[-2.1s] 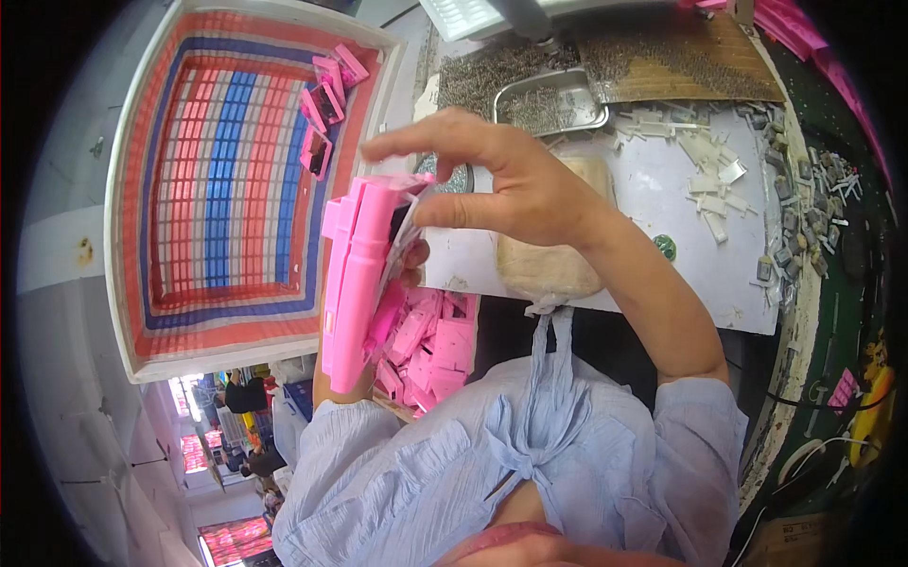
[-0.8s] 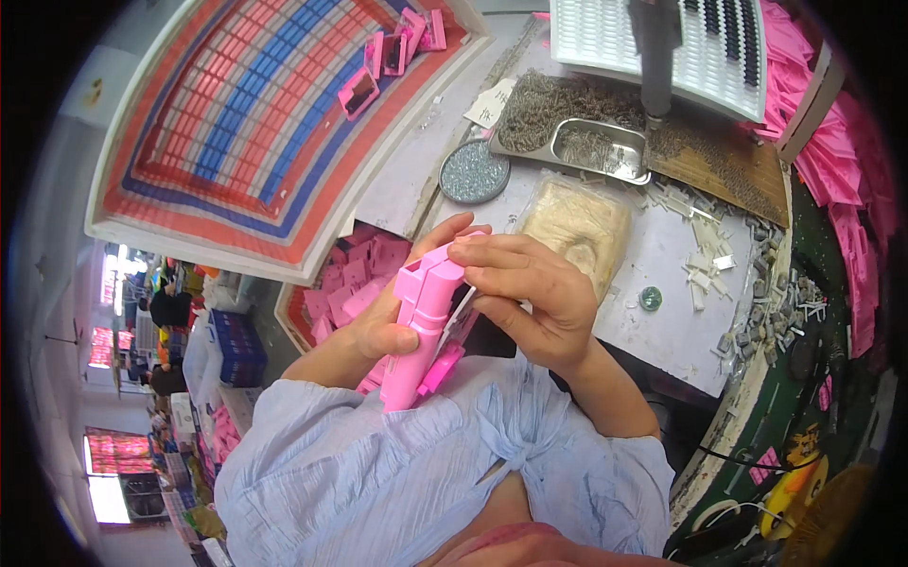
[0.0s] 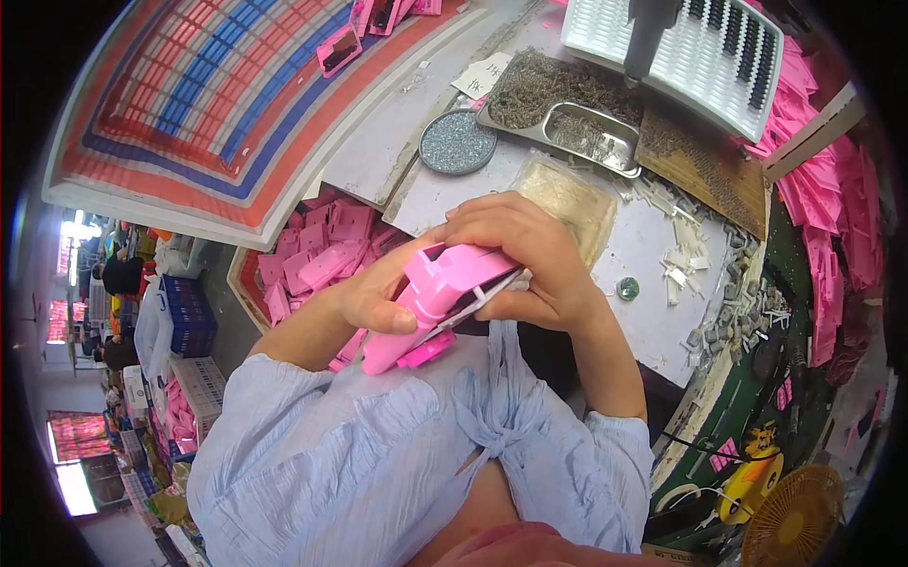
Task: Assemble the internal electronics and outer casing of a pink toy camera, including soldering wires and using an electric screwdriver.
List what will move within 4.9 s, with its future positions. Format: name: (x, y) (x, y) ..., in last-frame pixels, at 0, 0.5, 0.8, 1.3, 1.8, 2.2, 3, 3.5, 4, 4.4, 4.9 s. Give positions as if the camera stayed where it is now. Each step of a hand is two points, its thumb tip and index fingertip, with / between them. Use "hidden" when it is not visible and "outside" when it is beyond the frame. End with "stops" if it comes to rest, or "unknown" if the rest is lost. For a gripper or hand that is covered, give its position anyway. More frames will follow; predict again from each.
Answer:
pink toy camera casing with printed panel: (440, 295) (465, 207) (474, 206) (485, 152) (480, 151) (488, 150) (469, 314) (469, 316) (479, 320) stops
left hand: (407, 325)/(487, 235) (458, 226)/(465, 148) (465, 231)/(469, 150) (470, 173)/(454, 100) (455, 163)/(458, 99) (466, 157)/(470, 103) (457, 300)/(479, 267) (461, 310)/(477, 277) (473, 329)/(486, 293) (472, 332)/(487, 296) (476, 325)/(486, 293)
right hand: (466, 323)/(455, 239) (459, 241)/(478, 168) (476, 231)/(493, 159) (470, 191)/(513, 125) (470, 184)/(512, 121) (478, 179)/(513, 122) (476, 328)/(487, 286) (468, 337)/(490, 327) (477, 348)/(498, 338) (481, 354)/(502, 322) (488, 348)/(493, 314)

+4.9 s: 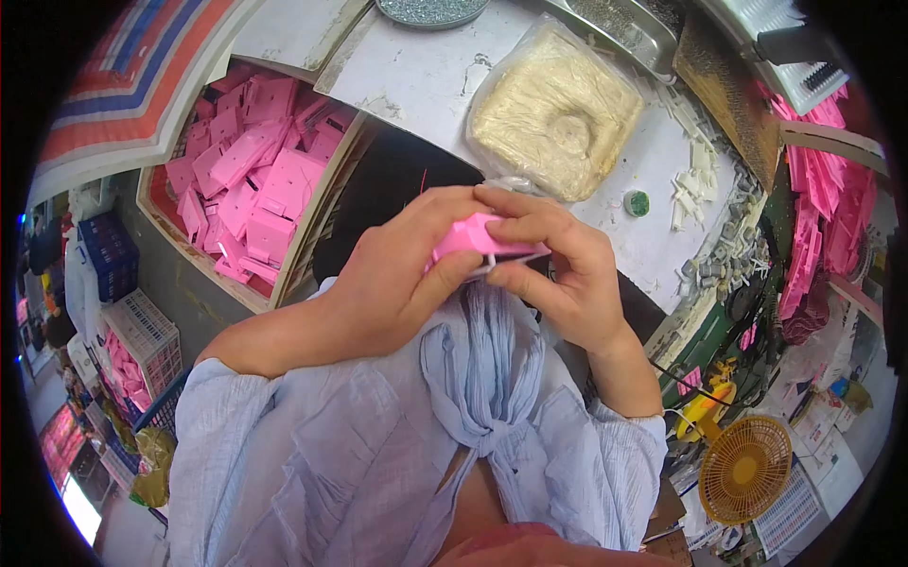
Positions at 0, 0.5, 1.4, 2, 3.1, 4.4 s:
pink toy camera casing with printed panel: (482, 244) (472, 236) (478, 243) (468, 242) (466, 237) (458, 250)
left hand: (474, 253)/(483, 201) (470, 246)/(475, 196) (470, 260)/(477, 208) (442, 249)/(453, 198) (437, 245)/(446, 193) (436, 249)/(455, 209)
right hand: (486, 280)/(494, 233) (479, 275)/(498, 251) (482, 269)/(510, 235) (466, 255)/(468, 199) (462, 249)/(474, 199) (465, 258)/(472, 214)

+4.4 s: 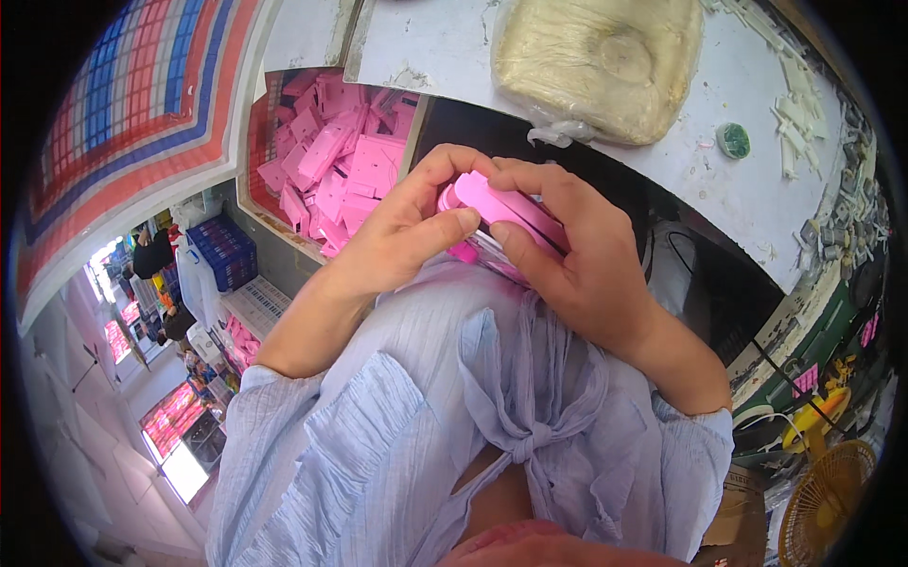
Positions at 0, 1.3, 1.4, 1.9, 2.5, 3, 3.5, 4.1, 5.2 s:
pink toy camera casing with printed panel: (498, 220) (480, 220) (492, 214) (490, 209) (493, 205) (485, 197) (430, 204) (470, 252) (502, 191)
left hand: (472, 222)/(494, 172) (490, 243)/(485, 183) (490, 220)/(492, 161) (491, 171)/(501, 153) (500, 178)/(500, 152) (492, 171)/(501, 136) (432, 144)/(459, 92) (485, 295)/(500, 207) (495, 259)/(489, 210)
right hand: (505, 229)/(502, 176) (509, 243)/(495, 180) (526, 229)/(508, 171) (516, 216)/(523, 190) (523, 203)/(535, 185) (508, 189)/(523, 162) (458, 144)/(474, 131) (518, 181)/(409, 81) (520, 244)/(508, 193)

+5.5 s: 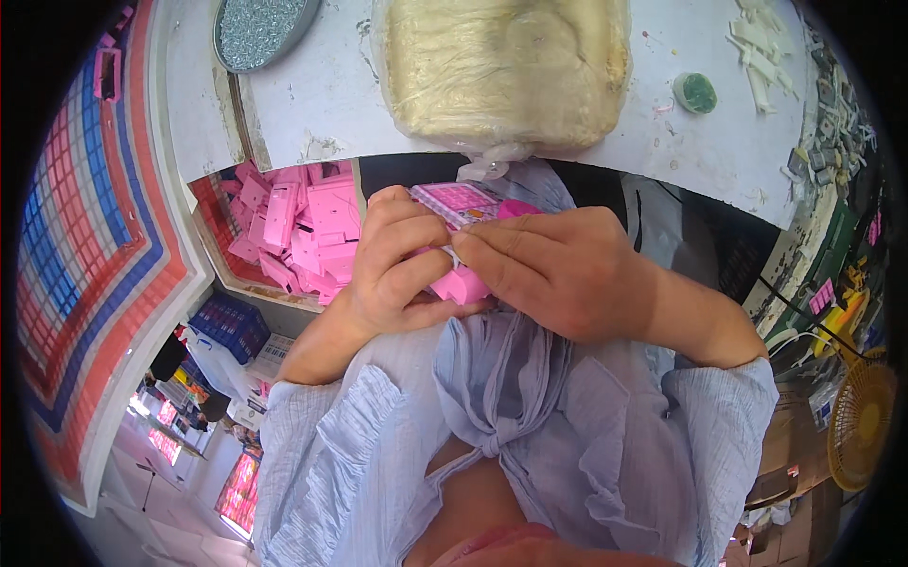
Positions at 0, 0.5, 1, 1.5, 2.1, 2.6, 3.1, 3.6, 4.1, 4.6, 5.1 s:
pink toy camera casing with printed panel: (458, 238) (458, 233) (460, 236) (459, 237) (455, 239) (453, 245) (457, 243) (450, 241) (457, 239) (458, 245) (411, 244)
left hand: (478, 307)/(438, 267) (483, 301)/(467, 250) (482, 294)/(459, 248) (479, 293)/(458, 249) (485, 291)/(470, 245) (485, 297)/(456, 258) (481, 299)/(461, 253) (483, 294)/(443, 259) (487, 304)/(459, 269) (486, 297)/(457, 253) (408, 251)/(368, 191)
right hand: (495, 284)/(465, 249) (497, 278)/(506, 261) (499, 268)/(498, 250) (496, 271)/(489, 255) (494, 277)/(493, 263) (485, 268)/(491, 257) (495, 269)/(489, 260) (487, 271)/(487, 259) (495, 276)/(502, 269) (498, 256)/(496, 244) (420, 246)/(400, 223)

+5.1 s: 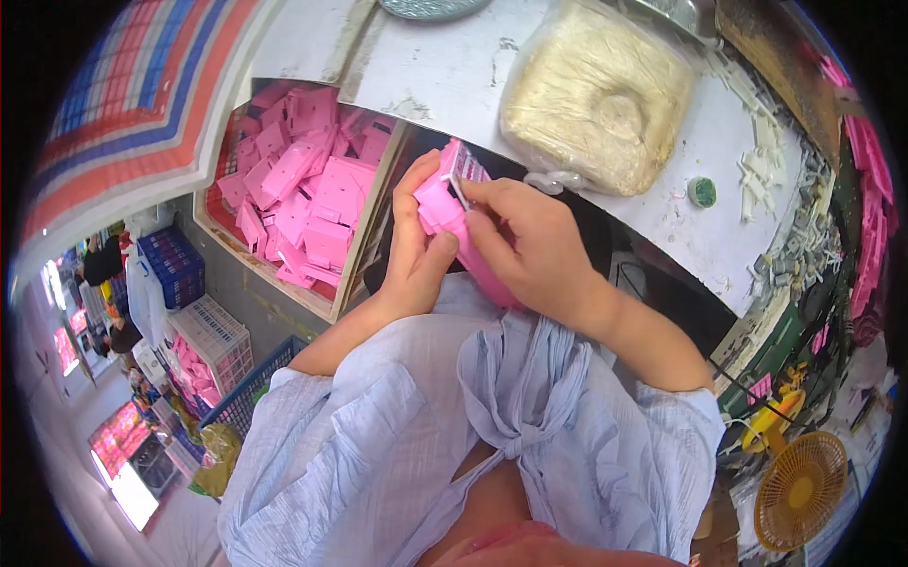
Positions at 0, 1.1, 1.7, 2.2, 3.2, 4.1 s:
pink toy camera casing with printed panel: (461, 215) (460, 264) (465, 244) (448, 250) (441, 268) (436, 269)
left hand: (452, 222)/(439, 161) (458, 267)/(476, 226) (451, 247)/(460, 228) (451, 257)/(445, 246) (430, 252)/(439, 223) (440, 243)/(444, 223)
right hand: (477, 215)/(467, 192) (481, 280)/(502, 262) (478, 257)/(497, 243) (474, 268)/(491, 253) (451, 264)/(480, 248) (440, 248)/(467, 227)

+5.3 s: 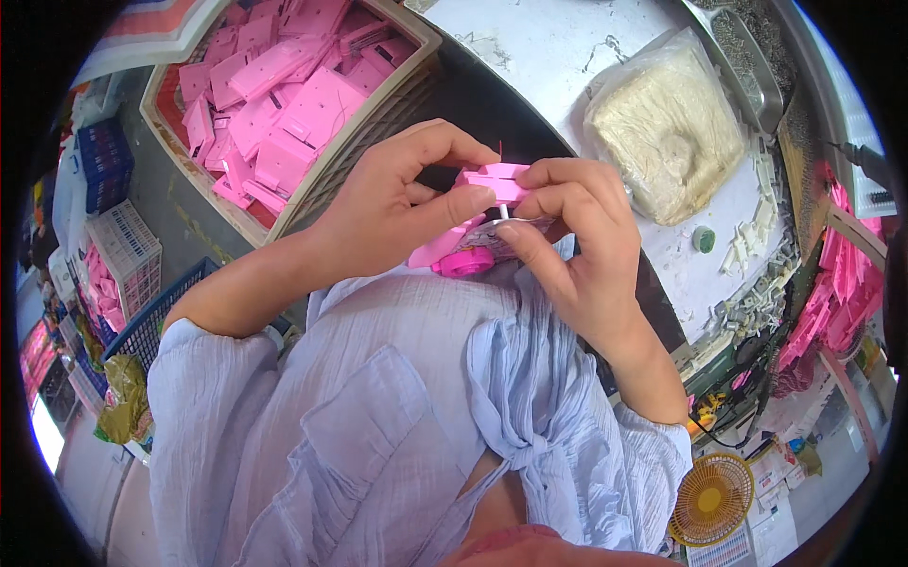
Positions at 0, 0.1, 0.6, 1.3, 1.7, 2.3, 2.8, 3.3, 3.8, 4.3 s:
pink toy camera casing with printed panel: (480, 221) (476, 220) (483, 225) (487, 229) (488, 228) (481, 209) (478, 200) (483, 201) stops
left hand: (469, 196)/(491, 162) (471, 190)/(490, 162) (487, 198)/(491, 175) (488, 218)/(499, 191) (485, 218)/(495, 194) (473, 189)/(482, 163) (478, 161)/(487, 133) (499, 154)/(518, 131) (482, 222)/(523, 144) (474, 228)/(517, 148)
right hand: (503, 233)/(526, 211) (503, 233)/(531, 215) (501, 224)/(540, 225) (504, 243)/(541, 242) (499, 249)/(538, 246) (507, 221)/(525, 206) (514, 204)/(528, 177) (502, 192)/(541, 157) (515, 201)/(539, 172) (512, 199)/(533, 168)

